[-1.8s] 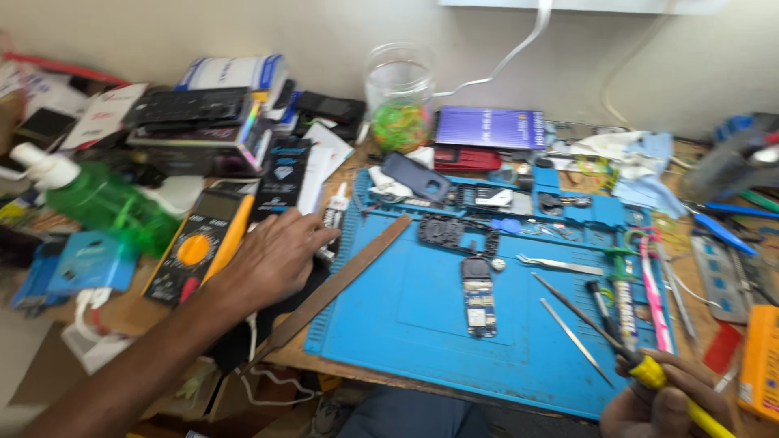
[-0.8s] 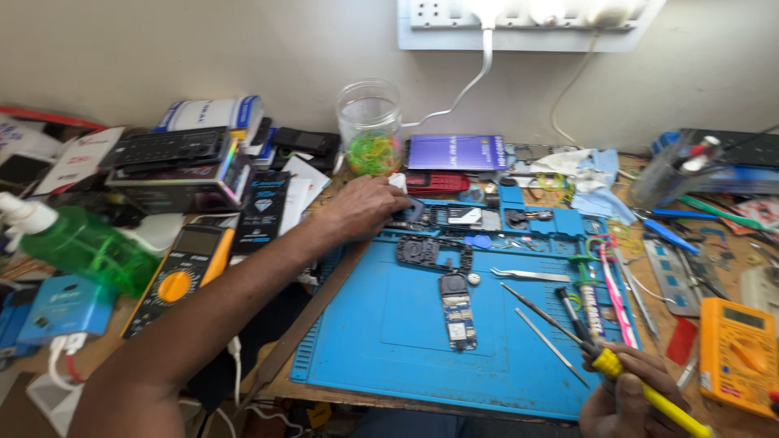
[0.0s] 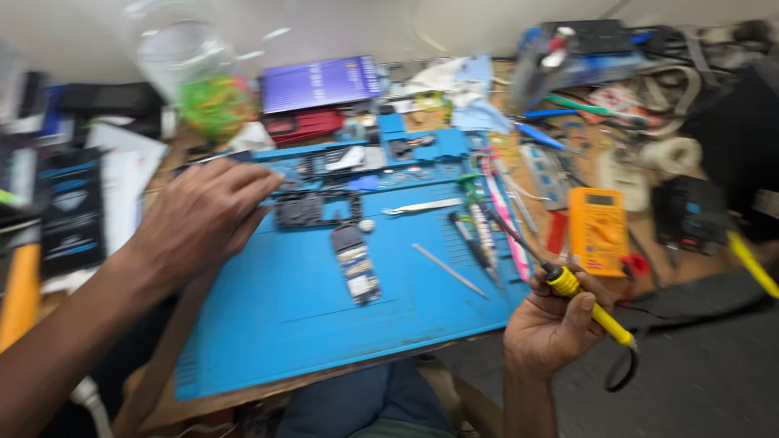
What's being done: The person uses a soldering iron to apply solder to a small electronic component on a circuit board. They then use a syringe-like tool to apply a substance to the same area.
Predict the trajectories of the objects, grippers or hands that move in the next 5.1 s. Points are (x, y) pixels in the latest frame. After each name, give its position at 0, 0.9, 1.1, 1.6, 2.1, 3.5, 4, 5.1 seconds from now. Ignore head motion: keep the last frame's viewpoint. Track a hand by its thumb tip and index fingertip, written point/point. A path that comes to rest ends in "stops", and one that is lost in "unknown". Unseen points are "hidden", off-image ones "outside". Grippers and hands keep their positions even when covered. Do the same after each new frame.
yellow-handled soldering iron: (562, 281) (709, 352) (669, 333) (607, 239) (607, 234) (603, 245) (541, 265) (563, 253)
light blue cloth: (472, 94) (472, 94) (472, 94) (472, 94) (472, 94) (472, 94) (472, 94) (478, 74)
left hand: (263, 209)/(274, 180) (334, 287)/(358, 250) (338, 331)/(357, 299) (359, 369)/(379, 347) (402, 373)/(430, 366) (467, 365)/(493, 301) (373, 152)/(369, 137) (506, 26)/(522, 28)
right hand: (590, 302)/(580, 283) (701, 371)/(717, 360) (638, 342)/(649, 329) (564, 273)/(594, 231) (576, 274)/(598, 232) (564, 291)/(598, 254) (541, 295)/(557, 267) (577, 276)/(578, 251)

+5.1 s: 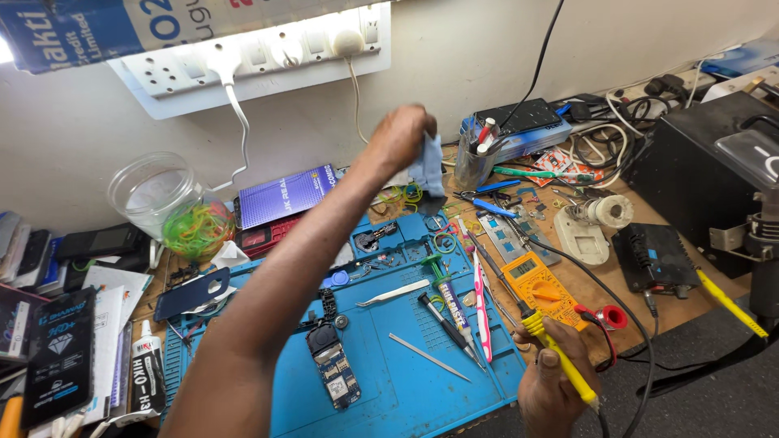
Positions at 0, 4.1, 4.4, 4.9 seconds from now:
left hand: (433, 130)/(446, 130) outside outside outside

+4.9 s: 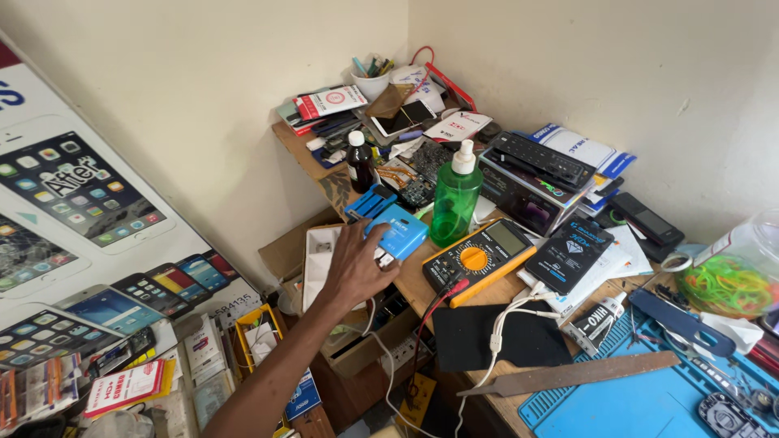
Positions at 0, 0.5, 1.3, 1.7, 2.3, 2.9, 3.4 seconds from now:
left hand: (394, 261)/(384, 223) (454, 304)/(456, 265) outside outside outside outside outside

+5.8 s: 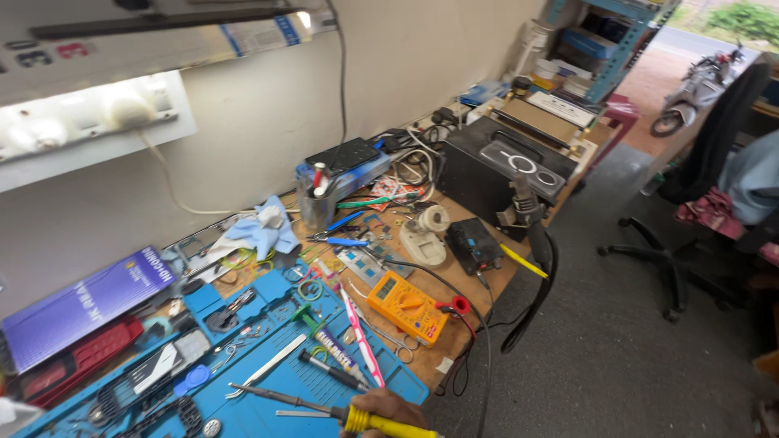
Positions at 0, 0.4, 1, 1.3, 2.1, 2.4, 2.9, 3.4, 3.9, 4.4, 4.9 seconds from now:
yellow-handled soldering iron: (355, 419) (361, 424) (445, 380) (489, 374) (458, 372) (445, 363) (401, 392) (403, 367) (358, 431) outside outside
right hand: (364, 431)/(361, 397) outside/(364, 411) (472, 402)/(452, 363) (520, 395)/(490, 366) (484, 386)/(459, 370) (470, 362)/(446, 354) (417, 393)/(404, 372) (426, 363)/(400, 351) (369, 425)/(356, 417) outside/(324, 425) outside/(322, 429)

